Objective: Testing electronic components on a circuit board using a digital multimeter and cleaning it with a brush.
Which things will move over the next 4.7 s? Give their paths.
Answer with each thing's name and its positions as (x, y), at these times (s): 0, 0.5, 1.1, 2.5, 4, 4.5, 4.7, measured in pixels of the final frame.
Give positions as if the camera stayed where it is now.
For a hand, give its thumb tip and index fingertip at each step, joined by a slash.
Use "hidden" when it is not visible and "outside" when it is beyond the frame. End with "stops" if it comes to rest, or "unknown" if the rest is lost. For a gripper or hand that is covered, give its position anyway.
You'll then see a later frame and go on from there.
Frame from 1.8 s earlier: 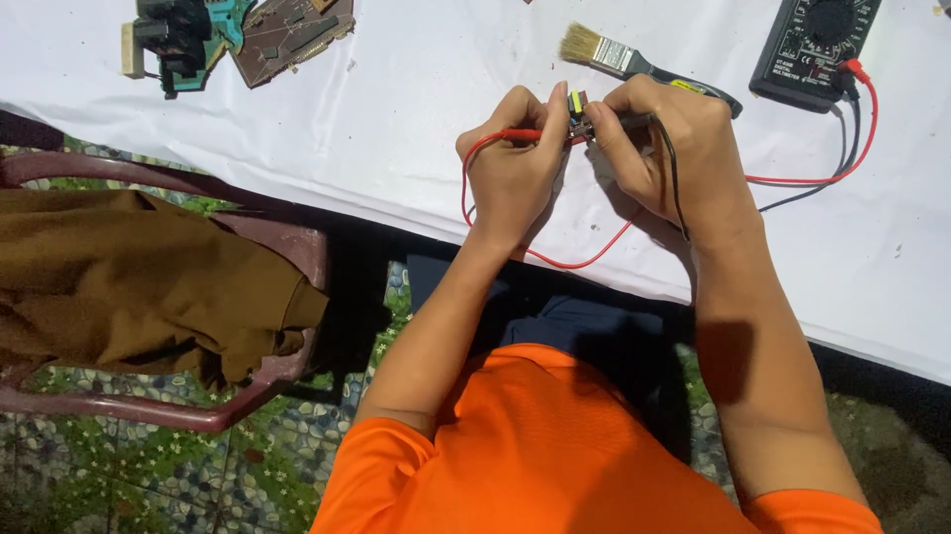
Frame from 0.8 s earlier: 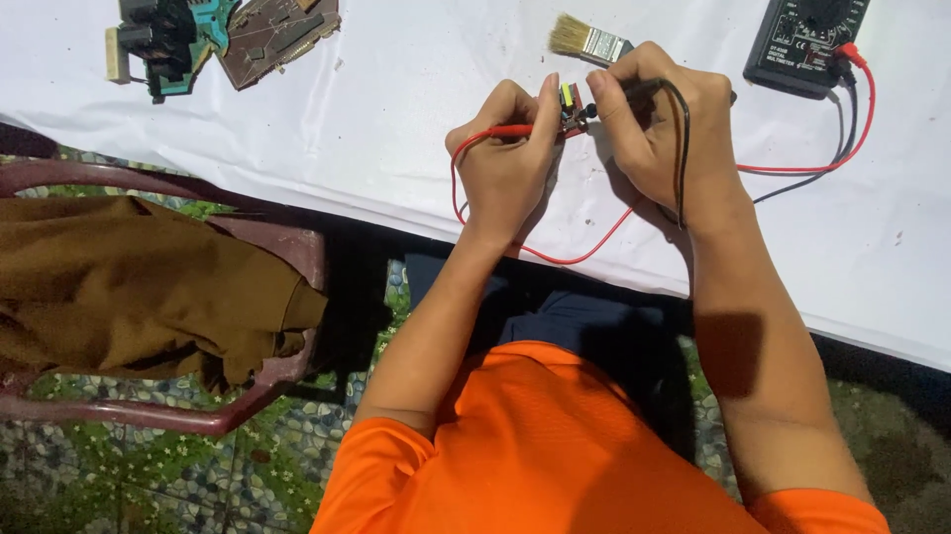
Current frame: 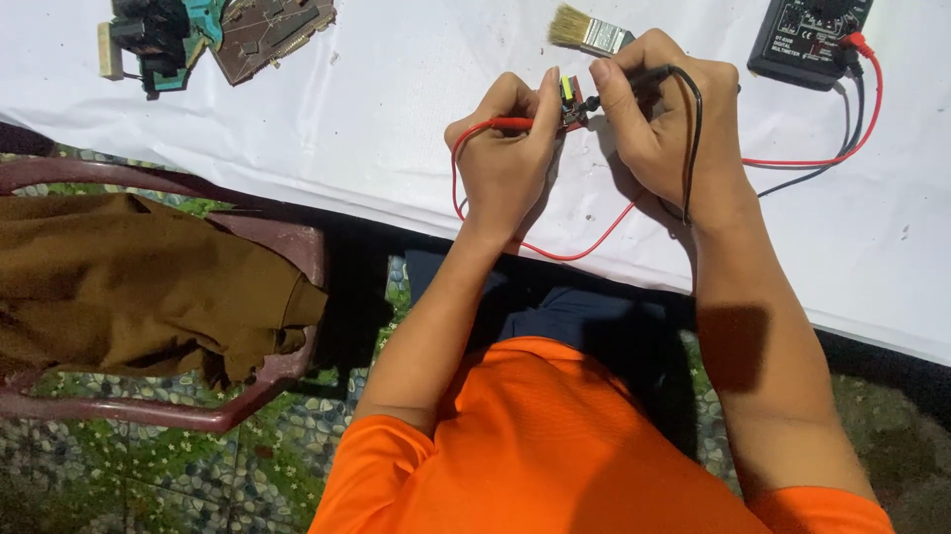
black multimeter probe: (636, 83) (635, 83) (633, 82) (629, 84) (624, 100) (632, 89) (630, 87)
right hand: (597, 64)/(616, 89) (594, 65)/(616, 92) (595, 63)/(615, 90) (590, 68)/(608, 90) (588, 81)/(612, 101) (595, 70)/(616, 93) (594, 68)/(614, 92)

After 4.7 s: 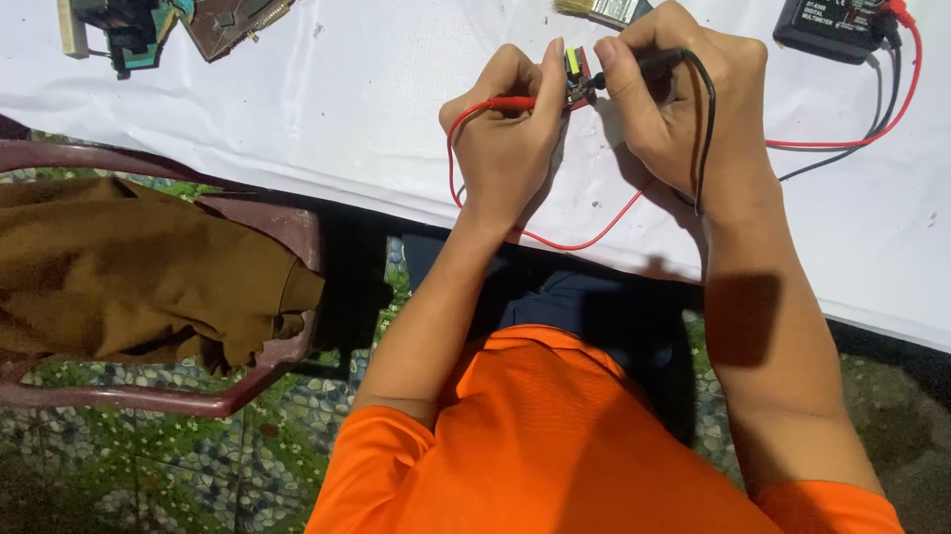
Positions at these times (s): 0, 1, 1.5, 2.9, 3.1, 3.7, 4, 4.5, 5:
right hand: (607, 41)/(628, 67) (603, 38)/(624, 61) (604, 38)/(623, 64) (592, 43)/(609, 68) stops

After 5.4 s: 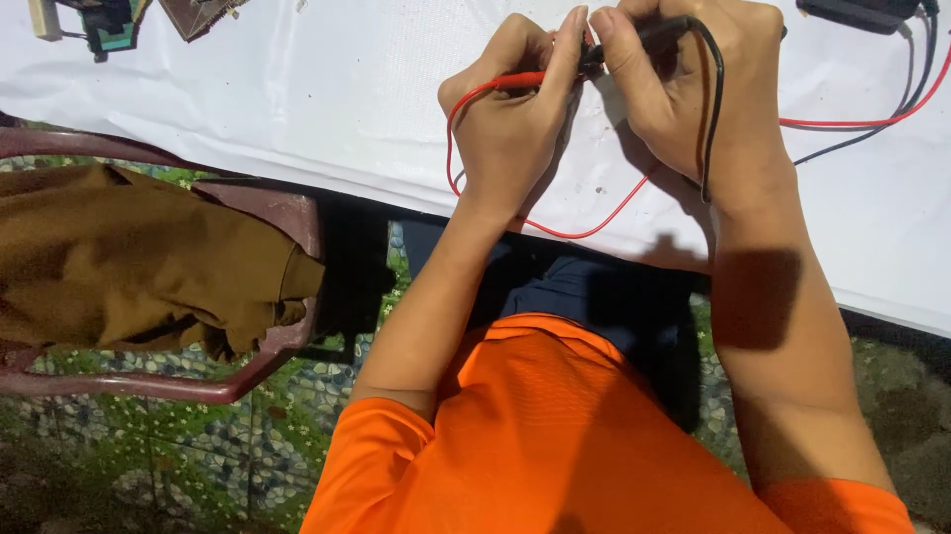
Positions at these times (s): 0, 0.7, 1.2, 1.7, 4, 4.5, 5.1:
black multimeter probe: (648, 36) (649, 33) (649, 32) (644, 35) hidden hidden (628, 34)

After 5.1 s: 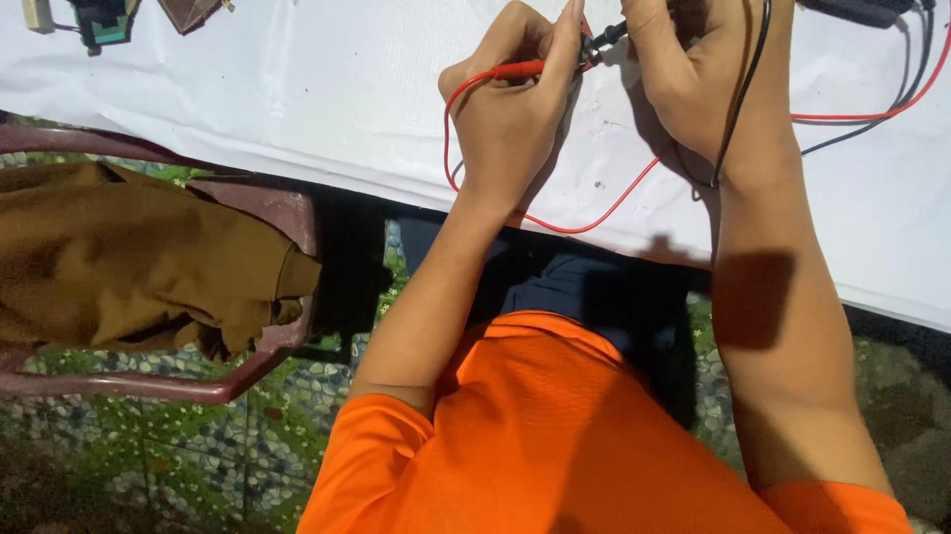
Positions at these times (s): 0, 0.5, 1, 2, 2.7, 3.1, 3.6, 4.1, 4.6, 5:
red multimeter probe: (525, 68) (491, 71) (400, 105) (422, 45) (468, 32) (462, 38) (475, 39) stops
black multimeter probe: (627, 25) (660, 3) outside outside outside outside outside (670, 3) (664, 10) (664, 8)
left hand: (577, 10)/(554, 77) (546, 12)/(508, 98) (424, 40)/(428, 118) outside/(439, 75) outside/(497, 35) outside/(495, 39) outside/(506, 42) stops
right hand: outside/(666, 40) outside/(632, 15) outside/(646, 1) outside outside outside/(643, 2) outside outside/(638, 14) outside/(630, 17) outside/(626, 19)

